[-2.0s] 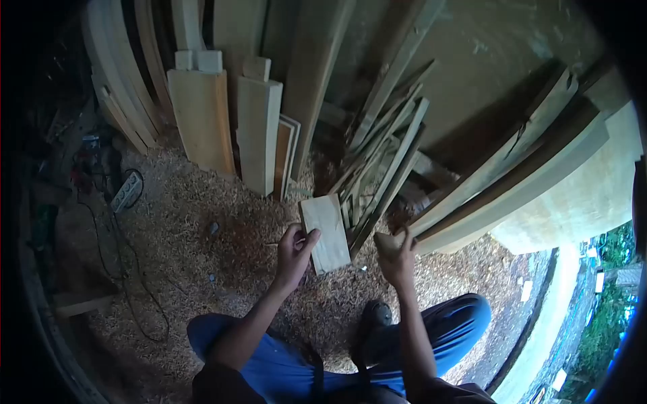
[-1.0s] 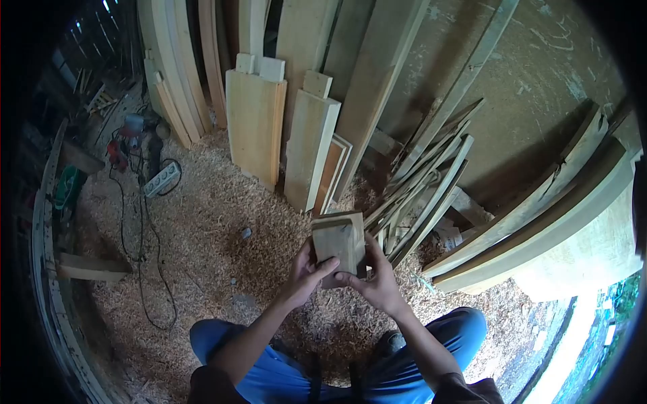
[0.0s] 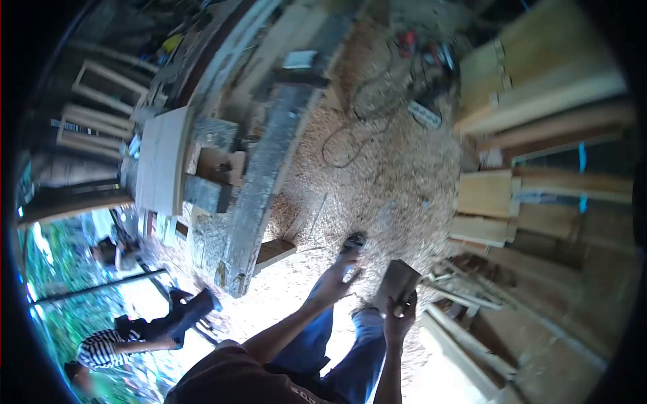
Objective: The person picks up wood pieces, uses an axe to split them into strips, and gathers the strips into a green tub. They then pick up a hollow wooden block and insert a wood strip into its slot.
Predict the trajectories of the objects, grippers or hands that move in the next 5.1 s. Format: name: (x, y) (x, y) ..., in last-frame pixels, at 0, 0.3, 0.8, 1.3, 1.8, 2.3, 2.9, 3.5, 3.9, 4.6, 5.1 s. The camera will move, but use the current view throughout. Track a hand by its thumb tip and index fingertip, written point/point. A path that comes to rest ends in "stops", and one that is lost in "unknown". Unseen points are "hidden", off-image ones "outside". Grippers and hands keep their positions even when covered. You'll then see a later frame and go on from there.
stacked brown wood blocks: (396, 286) (312, 217) (268, 167) (261, 151) hidden hidden (260, 149) (260, 149) (260, 149) (260, 149) hidden
thin orange-brown board: (218, 167) (218, 167) (218, 167) (218, 167) (218, 167) (212, 165) (190, 183) (213, 160) (243, 195) (370, 274) (481, 278)
left hand: (362, 271)/(359, 256) (244, 229)/(240, 221) (239, 176)/(224, 165) (237, 181)/(230, 171) (241, 182)/(231, 185) (224, 179)/(220, 186) (183, 211)/(181, 213) (216, 198)/(182, 174) (241, 235)/(211, 183) (337, 297)/(361, 249) (417, 273)/(421, 255)
right hand: (390, 300)/(415, 289) (302, 231)/(325, 204) (257, 173)/(273, 155) (259, 148)/(262, 132) (235, 161)/(230, 148) (235, 163)/(232, 153) (203, 197)/(191, 177) (211, 146)/(218, 135) (230, 190)/(245, 150) (400, 306)/(429, 286) (488, 290)/(503, 283)

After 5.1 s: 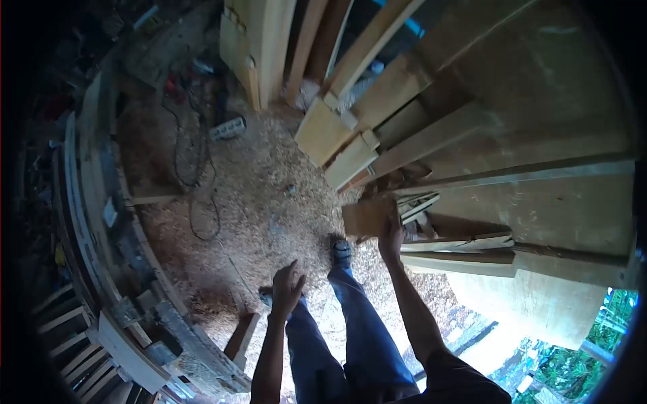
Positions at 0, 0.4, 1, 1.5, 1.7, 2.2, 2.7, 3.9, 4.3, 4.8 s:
stacked brown wood blocks: hidden hidden hidden hidden hidden hidden hidden (154, 290) (151, 290) (147, 278)
thin orange-brown board: (369, 217) (377, 183) (380, 175) (350, 162) (347, 163) hidden hidden hidden hidden hidden
short pale plank with tenon: (351, 162) (351, 162) (355, 160) (329, 171) (332, 175) (351, 168) (351, 168) hidden hidden hidden
left hand: (306, 276)/(295, 260) (349, 204)/(346, 190) (372, 164)/(376, 151) (341, 176)/(343, 161) (342, 177)/(345, 164) (368, 173)/(367, 155) (276, 220)/(273, 209) (142, 290)/(131, 296) (138, 289)/(135, 303) (133, 274)/(129, 287)
right hand: (388, 219)/(395, 199) (389, 186)/(393, 171) (389, 178)/(392, 163) (361, 172)/(360, 154) (360, 181)/(356, 165) (385, 179)/(385, 167) (327, 201)/(323, 189) (121, 241)/(110, 233) (121, 238)/(112, 230) (121, 239)/(114, 230)

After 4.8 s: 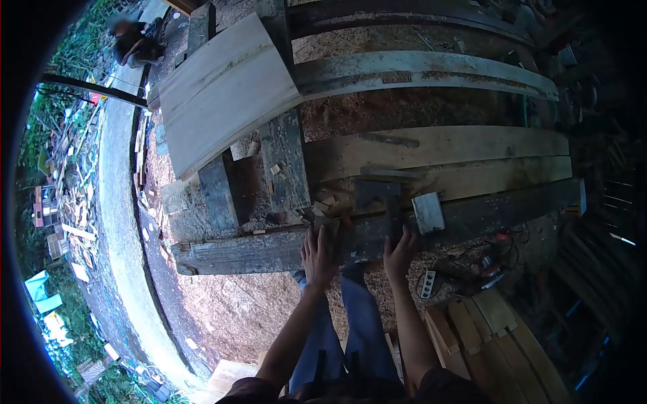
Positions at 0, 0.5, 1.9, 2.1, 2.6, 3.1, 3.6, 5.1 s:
stacked brown wood blocks: (326, 234) (339, 231) (241, 213) (221, 199) (217, 205) (222, 221) stops
pale square wood block: (428, 213) (428, 213) (331, 224) (288, 216) (219, 196) stops
short flat pale wood strip: hidden hidden hidden hidden hidden hidden (274, 196) (280, 209)
left hand: (338, 247)/(323, 226) (351, 242)/(338, 218) (258, 218)/(236, 202) (231, 194)/(210, 180) (198, 208)/(203, 198) (228, 223)/(211, 204) (309, 229)/(296, 218) (300, 240)/(291, 229)
right hand: (388, 237)/(405, 225) (388, 236)/(405, 224) (318, 241)/(341, 210) (276, 231)/(296, 199) (206, 204)/(219, 182) (319, 223)/(325, 209) (342, 214)/(344, 208) (319, 224)/(319, 216)

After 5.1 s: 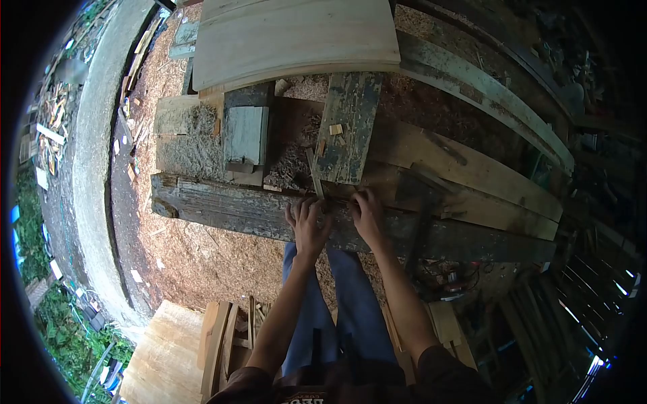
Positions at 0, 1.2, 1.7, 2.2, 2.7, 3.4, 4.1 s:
short flat pale wood strip: (314, 174) (336, 197) (443, 200) (452, 191) (444, 194) (443, 201) (439, 198)
small orange wood chips: hidden (337, 221) (439, 220) (450, 209) (442, 212) (436, 220) (433, 216)
left hand: (328, 216)/(322, 201) (333, 257)/(337, 241) (383, 224)/(389, 208) (389, 209)/(396, 209) (389, 212)/(397, 207) (386, 213)/(393, 211) (372, 215)/(380, 202)
right hand: (352, 204)/(355, 196) (334, 230)/(336, 221) (438, 224)/(438, 219) (451, 215)/(448, 209) (444, 218)/(439, 214) (437, 226)/(434, 220) (433, 221)/(433, 214)

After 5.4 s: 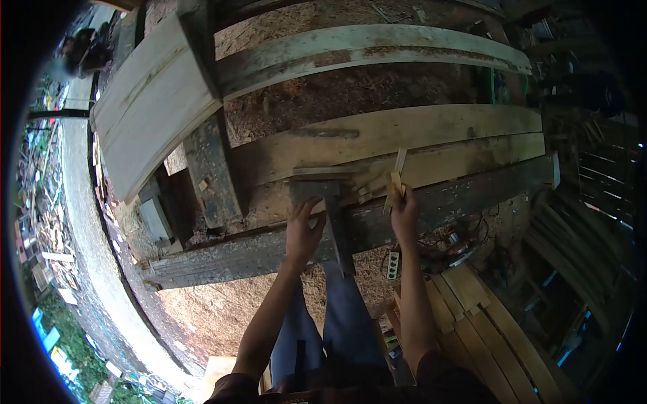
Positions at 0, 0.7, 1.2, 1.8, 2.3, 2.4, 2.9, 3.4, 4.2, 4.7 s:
dark axe: (330, 209) (328, 216) (285, 215) (278, 214) (283, 217) stops
short flat pale wood strip: (399, 165) (390, 136) stops
small orange wood chips: (395, 185) (396, 162) stops
thin pale wood stick: hidden hidden (324, 192) (323, 183) (398, 143) (398, 127) (369, 124) stops
long brown wood strip: (326, 171) (326, 171) (326, 171) (326, 171) (326, 171) (326, 171) (319, 162) (313, 162) (334, 130) (335, 126)
dark weathered wood strip: (325, 133) (325, 133) (325, 133) (325, 133) (325, 133) (325, 133) (316, 131) (319, 138) (337, 124) (349, 135)
left hand: (324, 214)/(318, 198) (339, 203)/(326, 173) (306, 221)/(295, 205) (292, 223)/(282, 207) (313, 213)/(308, 199) (323, 204)/(319, 189) (333, 167)/(320, 156) (322, 171)/(311, 167) (343, 136)/(331, 127) (339, 134)/(332, 129)
right hand: (392, 188)/(393, 188) (364, 187)/(365, 172) (344, 193)/(341, 180) (334, 198)/(334, 185) (399, 163)/(404, 155) (398, 147)/(402, 135) (345, 141)/(344, 115) (340, 147)/(342, 142) (346, 150)/(349, 130) (367, 180)/(372, 164)

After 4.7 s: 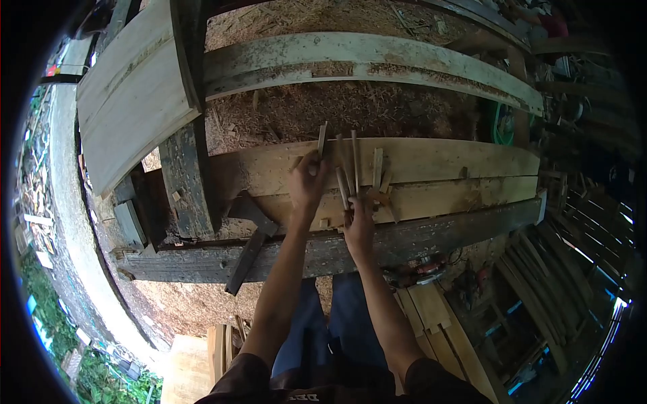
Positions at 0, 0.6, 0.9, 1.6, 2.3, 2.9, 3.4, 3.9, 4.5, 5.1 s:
long brown wood strip: (321, 146) (323, 167) (320, 177) (320, 177) (322, 169) (328, 165) (329, 165) (330, 168) (336, 169) (336, 169)
left hand: (324, 162)/(317, 154) (319, 180)/(310, 172) (327, 228)/(319, 224) (341, 223)/(336, 221) (333, 197)/(324, 176) (334, 193)/(329, 173) (335, 190)/(333, 171) (353, 188)/(334, 170) (358, 185)/(348, 173) (352, 189)/(339, 172)
right hand: (346, 209)/(353, 195) (351, 233)/(355, 222) (347, 232)/(354, 223) (381, 199)/(391, 183) (366, 190)/(372, 174) (384, 207)/(388, 202) (395, 202)/(394, 191) (403, 170)/(412, 163) (411, 183)/(421, 171) (378, 182)/(382, 173)

